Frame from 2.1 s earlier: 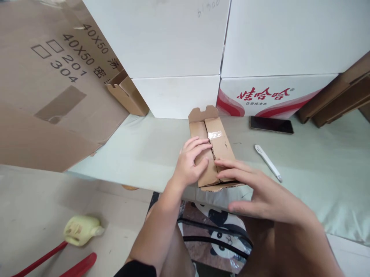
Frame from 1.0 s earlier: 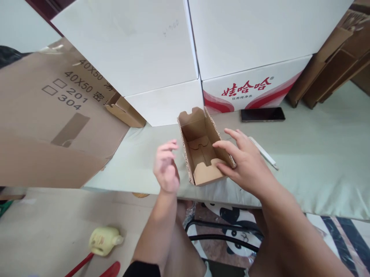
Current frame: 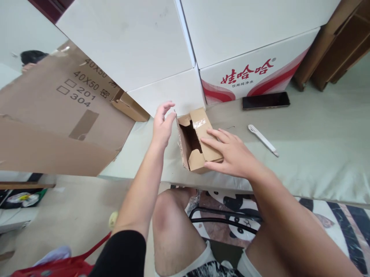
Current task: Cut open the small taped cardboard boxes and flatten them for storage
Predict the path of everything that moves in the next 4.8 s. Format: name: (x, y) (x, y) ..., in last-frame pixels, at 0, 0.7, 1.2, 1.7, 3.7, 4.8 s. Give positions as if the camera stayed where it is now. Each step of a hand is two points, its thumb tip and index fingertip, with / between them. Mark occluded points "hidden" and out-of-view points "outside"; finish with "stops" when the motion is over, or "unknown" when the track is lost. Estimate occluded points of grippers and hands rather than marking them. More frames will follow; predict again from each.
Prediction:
small brown cardboard box: (198, 141) (196, 138) (194, 137) (195, 137) (206, 146) (197, 143)
white utility knife: (263, 140) (263, 140) (263, 140) (263, 140) (263, 140) (269, 118)
left hand: (176, 113)/(176, 106) (191, 138)/(191, 128) (186, 154)/(188, 139) (188, 152)/(188, 139) (167, 138)/(181, 137) (174, 140)/(178, 136)
right hand: (206, 162)/(200, 141) (198, 167)/(197, 146) (197, 166)/(193, 140) (201, 170)/(195, 142) (224, 135)/(227, 141) (259, 123)/(263, 122)

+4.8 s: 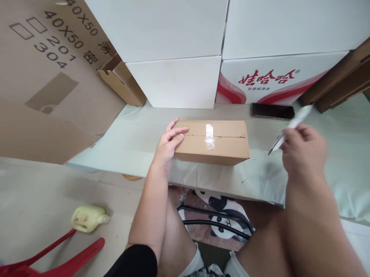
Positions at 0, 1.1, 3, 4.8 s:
white utility knife: (291, 129) (236, 128) hidden hidden
left hand: (186, 134)/(188, 131) (186, 135)/(189, 132) (177, 148)/(190, 144) unknown
right hand: (282, 132)/(284, 131) (224, 133)/(230, 129) (253, 151)/(228, 153) unknown

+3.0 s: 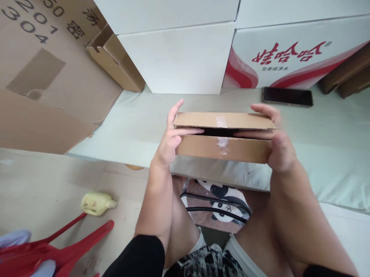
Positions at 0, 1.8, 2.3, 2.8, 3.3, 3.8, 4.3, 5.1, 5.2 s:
small brown cardboard box: (223, 136) hidden hidden (185, 109) hidden outside outside outside outside

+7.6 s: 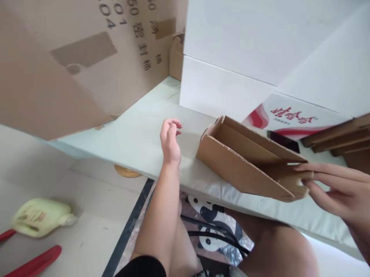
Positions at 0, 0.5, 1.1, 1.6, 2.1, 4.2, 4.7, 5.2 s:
small brown cardboard box: (250, 160) (265, 154) (267, 152) (264, 155) (257, 156) (259, 157) (267, 155) (268, 156)
white utility knife: (271, 162) (271, 162) hidden hidden hidden hidden hidden (326, 156)
left hand: (174, 123)/(179, 125) (256, 132)/(243, 138) (269, 142)/(240, 132) (254, 140)/(236, 128) (242, 136)/(239, 133) (232, 133)/(228, 140) (259, 154)/(256, 148) (259, 154)/(257, 141)
right hand: (303, 173)/(301, 182) (310, 165)/(308, 180) (290, 163)/(292, 167) (306, 163)/(306, 146) (273, 188)/(281, 162) (297, 162)/(297, 149) unknown

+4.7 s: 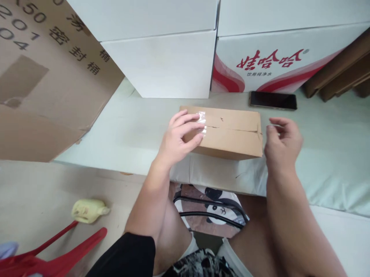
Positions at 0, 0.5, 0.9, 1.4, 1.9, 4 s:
small brown cardboard box: (223, 132) (224, 133) (236, 139) (228, 142) (229, 141) (236, 135)
white utility knife: hidden (305, 112) (310, 125) (271, 136) (283, 140) hidden
left hand: (202, 135)/(204, 128) (202, 136)/(201, 119) (216, 144)/(214, 133) (214, 141)/(209, 118) (215, 141)/(210, 119) (189, 129)/(188, 129)

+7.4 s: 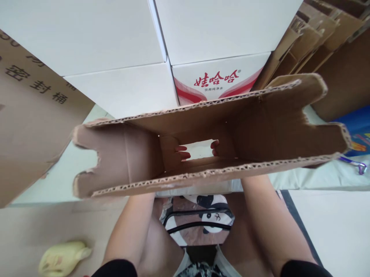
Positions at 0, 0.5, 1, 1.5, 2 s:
small brown cardboard box: hidden hidden (154, 143) (244, 93) outside

